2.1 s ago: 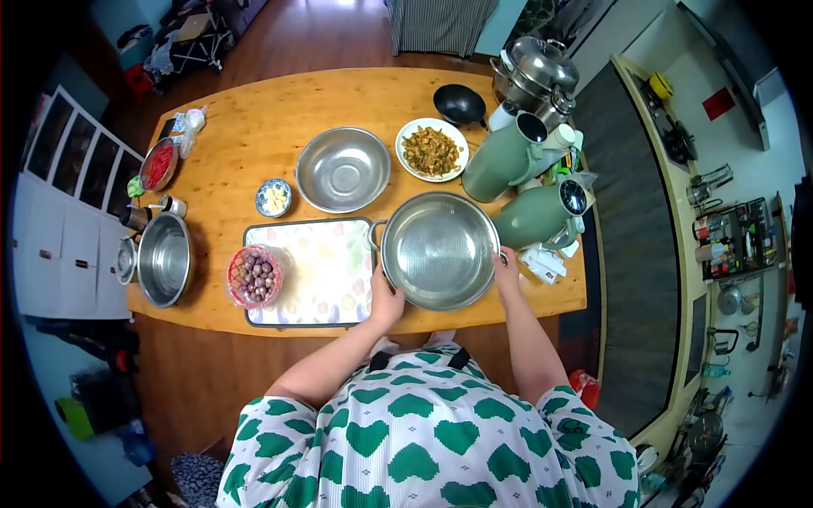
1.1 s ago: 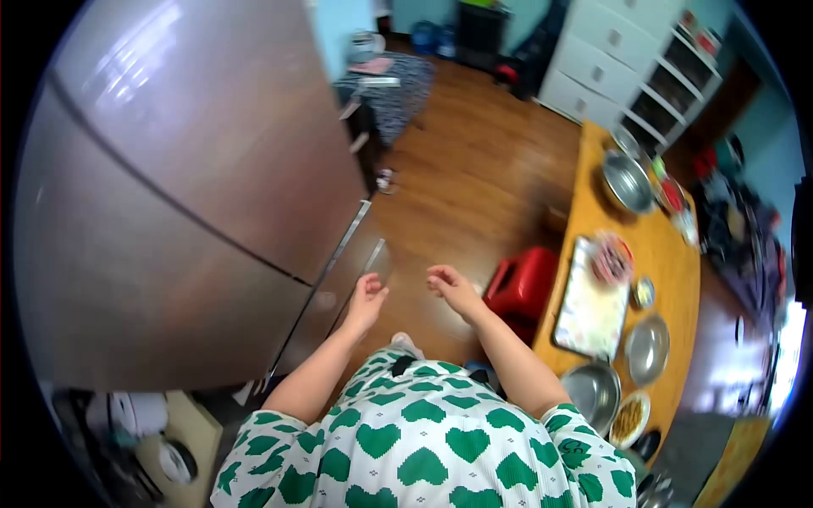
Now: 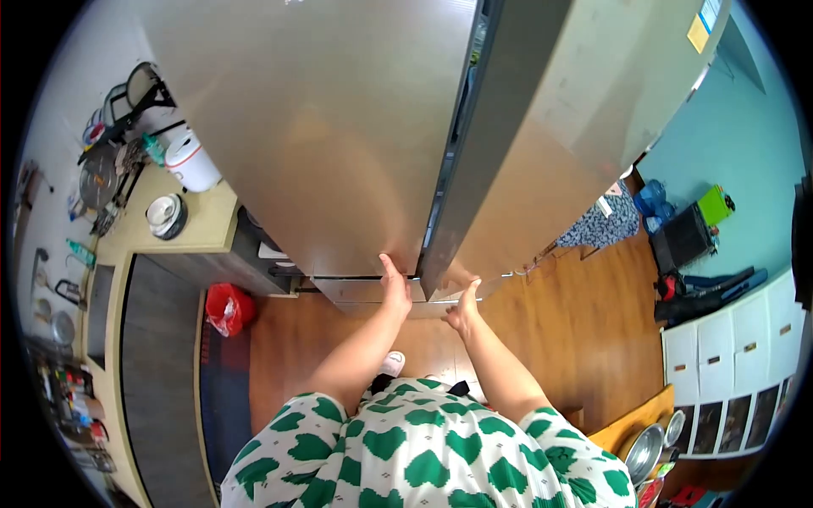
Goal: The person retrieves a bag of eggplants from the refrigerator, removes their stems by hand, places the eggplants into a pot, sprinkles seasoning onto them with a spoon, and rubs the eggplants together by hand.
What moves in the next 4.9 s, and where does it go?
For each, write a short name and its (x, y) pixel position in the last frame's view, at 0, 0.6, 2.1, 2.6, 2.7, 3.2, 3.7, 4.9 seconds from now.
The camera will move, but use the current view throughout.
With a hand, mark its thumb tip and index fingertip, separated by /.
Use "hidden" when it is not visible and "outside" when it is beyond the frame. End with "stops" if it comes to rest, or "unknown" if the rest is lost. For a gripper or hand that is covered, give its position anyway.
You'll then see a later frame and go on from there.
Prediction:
left steel refrigerator door: (324, 140) (333, 130) (107, 149) stops
right steel refrigerator door: (565, 146) (586, 134) (714, 153) stops
clear plastic bag of eggplants: hidden hidden outside outside outside outside outside (404, 173)
left hand: (382, 253)/(398, 265) (358, 269)/(384, 268) (395, 298)/(405, 283) (354, 203)/(346, 173) (351, 191)/(344, 164) (361, 70)/(372, 58) (346, 46)/(374, 39) (370, 245)/(375, 158)
right hand: (477, 276)/(454, 286) (454, 271)/(510, 238) (426, 268)/(422, 235) (392, 24)/outside (394, 21)/outside (396, 6)/outside (387, 35)/(383, 11) (400, 318)/(507, 171)

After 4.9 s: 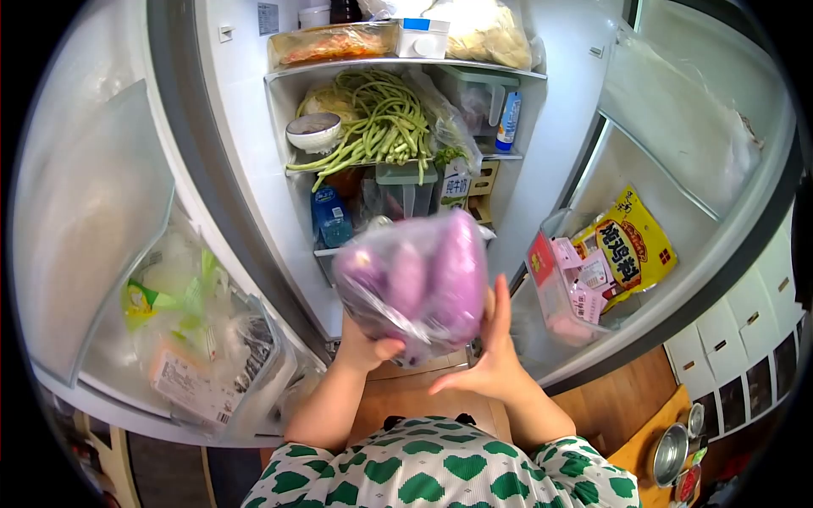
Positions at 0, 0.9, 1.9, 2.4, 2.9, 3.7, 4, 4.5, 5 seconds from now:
left steel refrigerator door: (133, 248) (153, 291) (298, 204) (290, 169) (290, 169) (290, 169) (290, 169) hidden hidden
right steel refrigerator door: (667, 203) (667, 203) (667, 203) (667, 219) (639, 215) (472, 191) (472, 191) (472, 191) hidden
clear plastic bag of eggplants: (412, 282) (439, 383) (519, 416) (467, 409) (412, 388) (521, 345) (601, 379) (663, 392) (681, 422)
left hand: (398, 347)/(384, 270) (251, 507)/outside (477, 474)/(448, 387) (504, 419)/(507, 387) (441, 418)/(423, 361) (501, 367)/(509, 348) (597, 350)/(606, 370) (661, 383)/(668, 393) (649, 418)/(633, 430)
right hand: (428, 397)/(496, 271) (416, 443)/(445, 339) (503, 447)/(520, 379) (609, 410)/(647, 353) (529, 449)/(573, 360) (564, 359)/(574, 324) (644, 394)/(635, 376) (659, 414)/(678, 402) (671, 441)/(674, 438)

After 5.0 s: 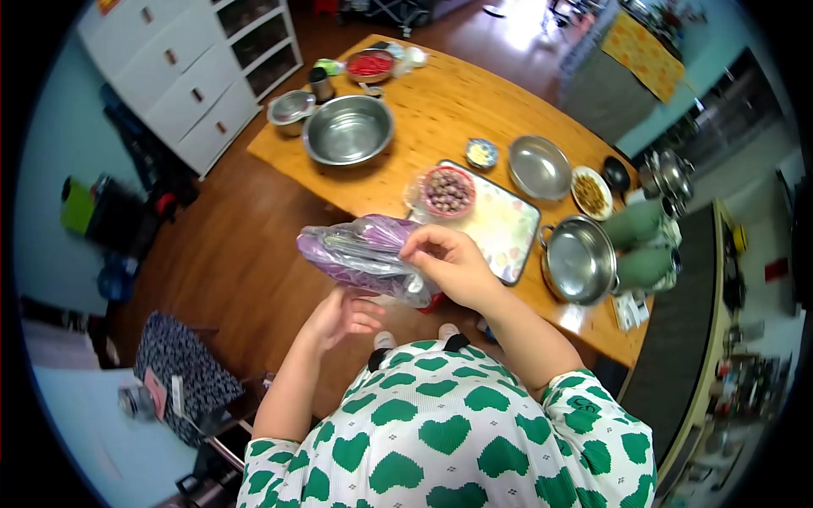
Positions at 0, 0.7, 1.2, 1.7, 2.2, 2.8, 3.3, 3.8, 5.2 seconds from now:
clear plastic bag of eggplants: (368, 257) (548, 267) (543, 242) (529, 219) (526, 222) (534, 226) (543, 216) (547, 204) (528, 218)
left hand: (350, 280)/(375, 290) (525, 262)/(533, 241) (514, 241)/(516, 236) (511, 224)/(515, 206) (504, 229)/(506, 224) (522, 226)/(531, 211) (518, 184)/(520, 190) (513, 176)/(509, 159) (500, 230)/(513, 224)
right hand: (409, 259)/(401, 252) (533, 253)/(533, 241) (539, 252)/(540, 241) (518, 225)/(517, 228) (530, 214)/(530, 212) (540, 241)/(543, 240) (570, 229)/(569, 228) (572, 269)/(566, 264) (513, 248)/(522, 245)

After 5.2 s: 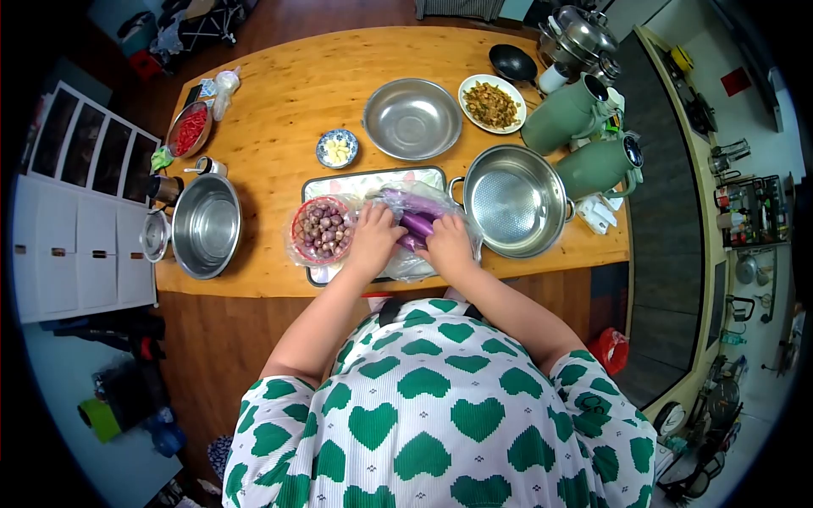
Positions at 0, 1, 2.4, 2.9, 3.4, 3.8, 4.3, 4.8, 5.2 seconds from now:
clear plastic bag of eggplants: (414, 226) (432, 221) stops
long purple eggplant: (415, 226) (444, 227) (468, 256) (476, 238) (485, 233) (489, 264) (501, 247) (500, 239) (492, 233)
green eggplant stem: hidden (469, 200) (516, 227) (522, 201) (542, 202) (543, 210) (545, 224) (565, 227) (556, 229)
left hand: (396, 244)/(406, 229) (459, 232)/(463, 196) (493, 272)/(499, 239) (489, 253)/(494, 216) (524, 256)/(497, 219) (517, 292)/(501, 250) (507, 254)/(497, 208) (511, 239)/(496, 202) (520, 249)/(494, 213)
right hand: (422, 253)/(431, 243) (460, 223)/(477, 198) (515, 232)/(506, 221) (525, 206)/(511, 194) (521, 208)/(526, 196) (541, 239)/(535, 242) (563, 207)/(547, 211) (526, 225)/(529, 179) (532, 221)/(527, 208)

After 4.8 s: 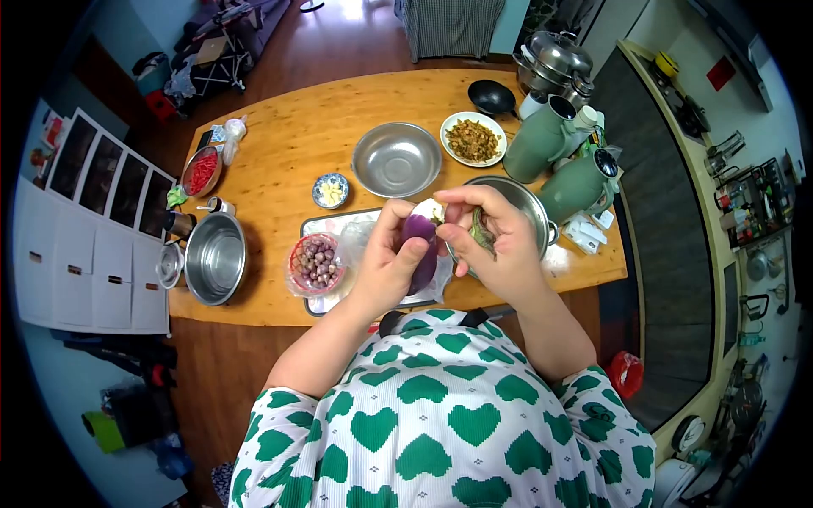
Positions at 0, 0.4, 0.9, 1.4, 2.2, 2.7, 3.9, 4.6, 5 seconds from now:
clear plastic bag of eggplants: (358, 243) (358, 243) (358, 243) (358, 243) (358, 243) (358, 243) (358, 243) (384, 262) (388, 261)
long purple eggplant: (419, 246) (420, 244) (423, 233) (430, 253) (437, 246) (405, 254) (346, 265) (314, 271) (330, 272)
green eggplant stem: (479, 231) (478, 235) (475, 225) (484, 222) (511, 234) hidden hidden hidden hidden
left hand: (421, 244)/(422, 218) (449, 257)/(423, 228) (449, 243)/(423, 216) (430, 219)/(442, 220) (472, 252)/(448, 223) (433, 256)/(411, 231) (360, 269)/(338, 250) (289, 233)/(303, 242) (298, 231)/(321, 243)
right hand: (440, 232)/(438, 193) (453, 230)/(447, 219) (454, 224)/(446, 203) (474, 197)/(465, 192) (478, 232)/(465, 210) (441, 226)/(430, 222) (364, 245)/(372, 255) (389, 264)/(387, 262) (392, 245)/(381, 245)

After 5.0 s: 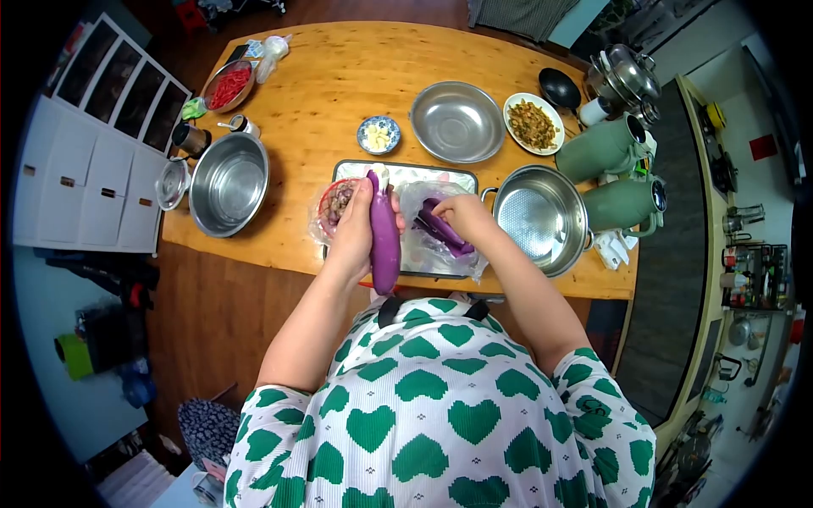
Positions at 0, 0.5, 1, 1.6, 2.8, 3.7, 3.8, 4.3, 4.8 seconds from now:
clear plastic bag of eggplants: (438, 229) (457, 231) (457, 231) (432, 223) (517, 246) stops
long purple eggplant: (384, 231) (496, 220) (533, 210) (548, 217) stops
long purple eggplant: hidden hidden (453, 227) (438, 217) (527, 247) (497, 259) (493, 260) (471, 268) (480, 230)
left hand: (365, 179)/(391, 199) (479, 186)/(484, 183) (423, 231)/(433, 220) (398, 225)/(416, 186) (537, 270)/(531, 258) (517, 272)/(519, 260) (514, 271)/(517, 261) (496, 271)/(491, 277) (492, 254)/(482, 218)
right hand: (446, 213)/(433, 209) (510, 236)/(501, 221) (532, 224)/(540, 203) (453, 234)/(451, 216) (546, 243)/(556, 216) (535, 239)/(533, 218) (532, 239)/(529, 219) (519, 242)/(504, 223) (522, 226)/(523, 203)

